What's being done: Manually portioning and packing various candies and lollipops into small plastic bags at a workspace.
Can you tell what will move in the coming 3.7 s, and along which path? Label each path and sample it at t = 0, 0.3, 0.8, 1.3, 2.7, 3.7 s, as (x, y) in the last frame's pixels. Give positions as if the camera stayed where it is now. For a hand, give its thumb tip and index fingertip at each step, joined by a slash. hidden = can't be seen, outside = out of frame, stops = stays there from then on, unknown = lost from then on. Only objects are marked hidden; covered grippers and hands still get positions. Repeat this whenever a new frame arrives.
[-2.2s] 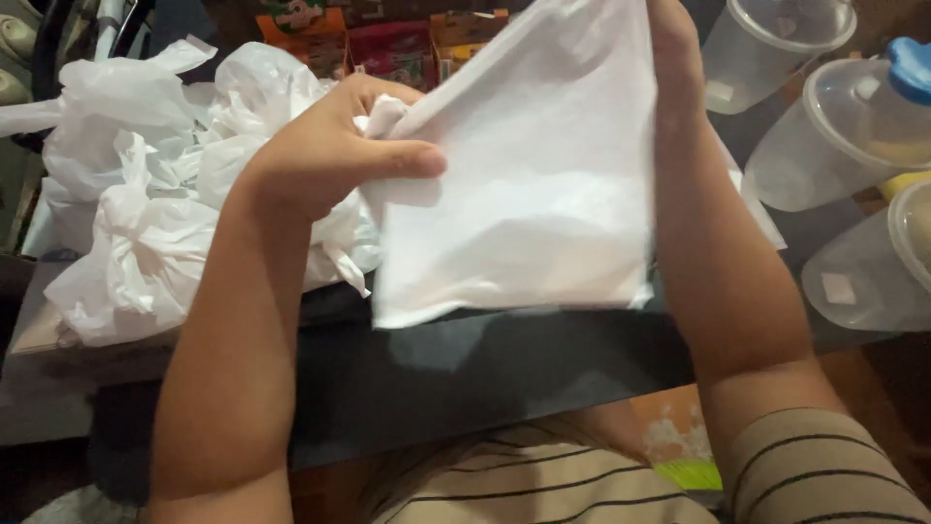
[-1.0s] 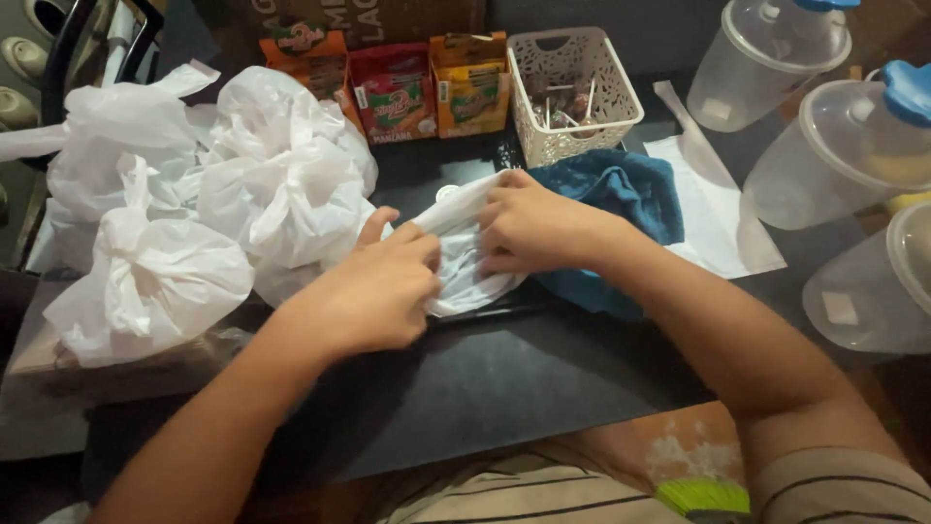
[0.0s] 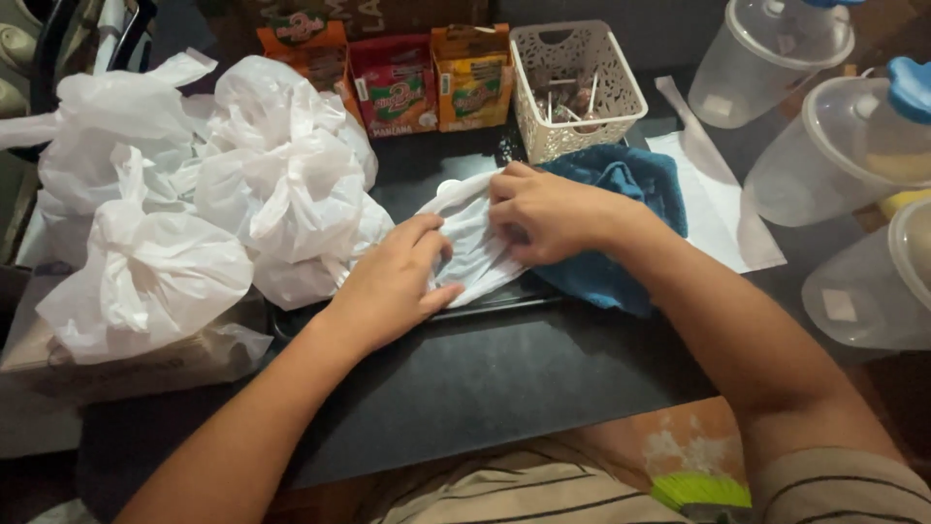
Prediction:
left hand: (456, 290)/(443, 258) (457, 286)/(446, 258) (464, 289)/(459, 269) (476, 305)/(475, 297) stops
right hand: (511, 252)/(511, 235) (595, 141)/(603, 102) (575, 117)/(566, 111) (587, 122)/(548, 118) (570, 104)/(566, 95) (555, 116)/(572, 128)

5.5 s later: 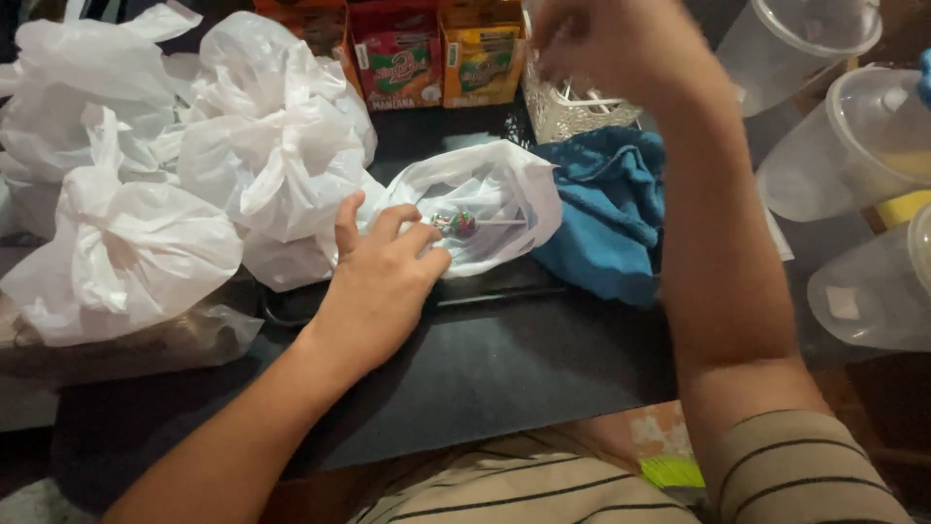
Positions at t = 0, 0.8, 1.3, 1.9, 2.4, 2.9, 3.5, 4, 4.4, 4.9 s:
orange wrapped lollipop: (550, 51) (484, 250) stops
red wrapped lollipop: hidden hidden (444, 193) (470, 194) stops
brown wrapped lollipop: hidden hidden hidden hidden (561, 31) (493, 214) stops
left hand: (422, 268)/(431, 270) (437, 268)/(428, 280) (431, 265)/(435, 267) (417, 266)/(422, 279) (424, 268)/(426, 279) (427, 267)/(423, 279) (424, 263)/(426, 274) (426, 248)/(427, 264) stops
right hand: (521, 99)/(515, 90) (580, 99)/(558, 90) (467, 187)/(446, 173) (588, 80)/(588, 80) (592, 20)/(582, 17) (541, 99)/(522, 100) (571, 90)/(550, 86) (455, 187)/(440, 170) (569, 92)/(553, 80) (569, 93)/(578, 97)

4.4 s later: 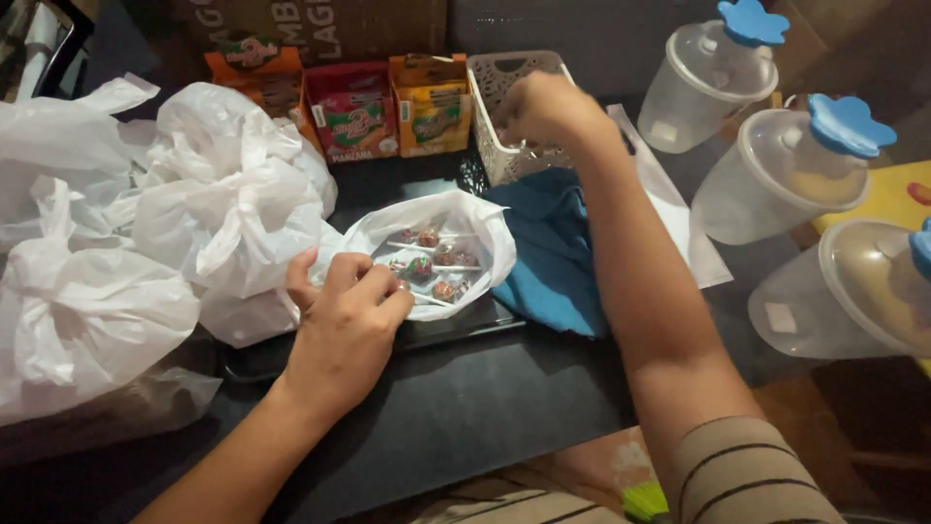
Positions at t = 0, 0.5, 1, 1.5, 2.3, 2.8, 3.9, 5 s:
green wrapped lollipop: hidden hidden (496, 66) (422, 206) (409, 278) stops
dark wrapped lollipop: hidden hidden hidden hidden hidden hidden (519, 89) (436, 283)
left hand: (391, 299)/(392, 313) (388, 299)/(390, 317) (387, 295)/(388, 314) (399, 289)/(396, 306) (411, 324)/(401, 316) (381, 310)/(394, 309) (380, 304)/(413, 270) (390, 309)/(440, 285)
right hand: (515, 138)/(501, 128) (517, 139)/(526, 142) (521, 94)/(513, 56) (447, 218)/(418, 196) (414, 205)/(405, 214) (532, 108)/(497, 100) (542, 66)/(525, 67) (526, 138)/(506, 145)

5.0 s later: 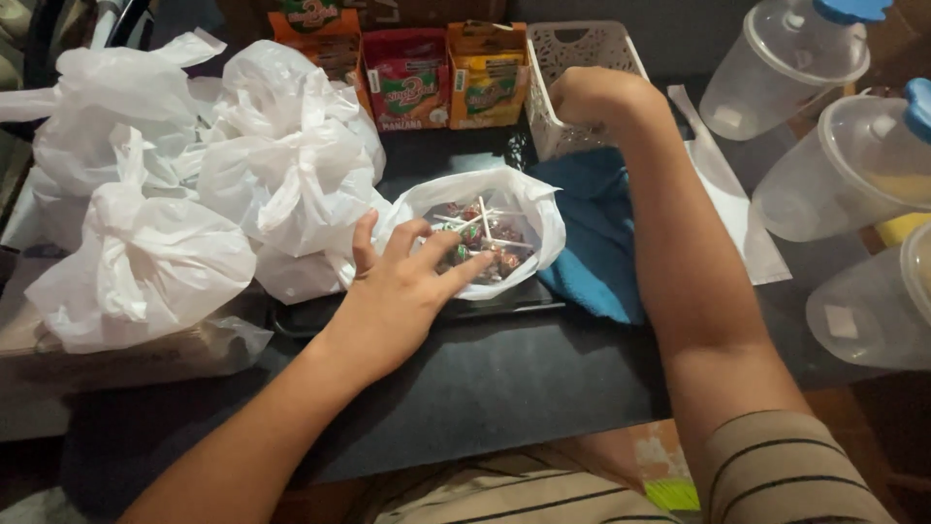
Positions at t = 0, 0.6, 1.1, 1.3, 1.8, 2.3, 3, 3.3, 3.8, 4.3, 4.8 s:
reddish-brown wrapped lollipop: hidden (563, 69) (433, 235) (438, 231) (438, 231) (438, 231) (438, 231) (438, 231) hidden hidden hidden
brown wrapped lollipop: hidden hidden hidden hidden hidden hidden hidden (569, 105) (534, 143) (504, 243) (504, 243)
left hand: (433, 280)/(484, 260) (426, 260)/(429, 223) (422, 270)/(413, 213) (420, 257)/(414, 194) (424, 256)/(423, 191) (428, 259)/(411, 195) (423, 260)/(412, 188) (424, 258)/(414, 186) (423, 258)/(410, 183) stops
right hand: (580, 116)/(558, 123) (565, 69)/(553, 64) (459, 218)/(460, 226) (556, 93)/(550, 98) (578, 114)/(592, 107) (512, 168)/(505, 178) (587, 121)/(578, 128) (589, 103)/(594, 99) (534, 109)/(525, 119) (568, 83)/(559, 77) (588, 76)/(584, 65)

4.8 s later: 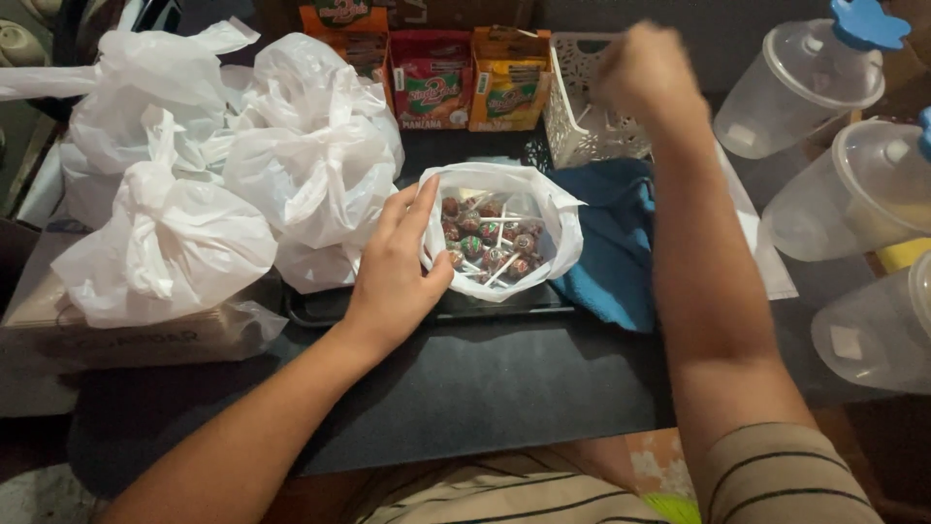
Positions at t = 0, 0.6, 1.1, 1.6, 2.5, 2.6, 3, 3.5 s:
brown wrapped lollipop: hidden hidden hidden (535, 73) (492, 230) stops
left hand: (441, 252)/(433, 177) (439, 252)/(426, 170) (462, 263)/(464, 218) (443, 250)/(450, 191) (433, 264)/(442, 216) (437, 262)/(453, 224) (436, 247)/(438, 183) (438, 249)/(448, 187)
right hand: (611, 86)/(607, 75) (536, 119)/(531, 119) (598, 123)/(579, 129) (572, 110)/(561, 95) (615, 101)/(593, 99) (619, 81)/(603, 72) (550, 140)/(531, 145) (601, 129)/(603, 135)

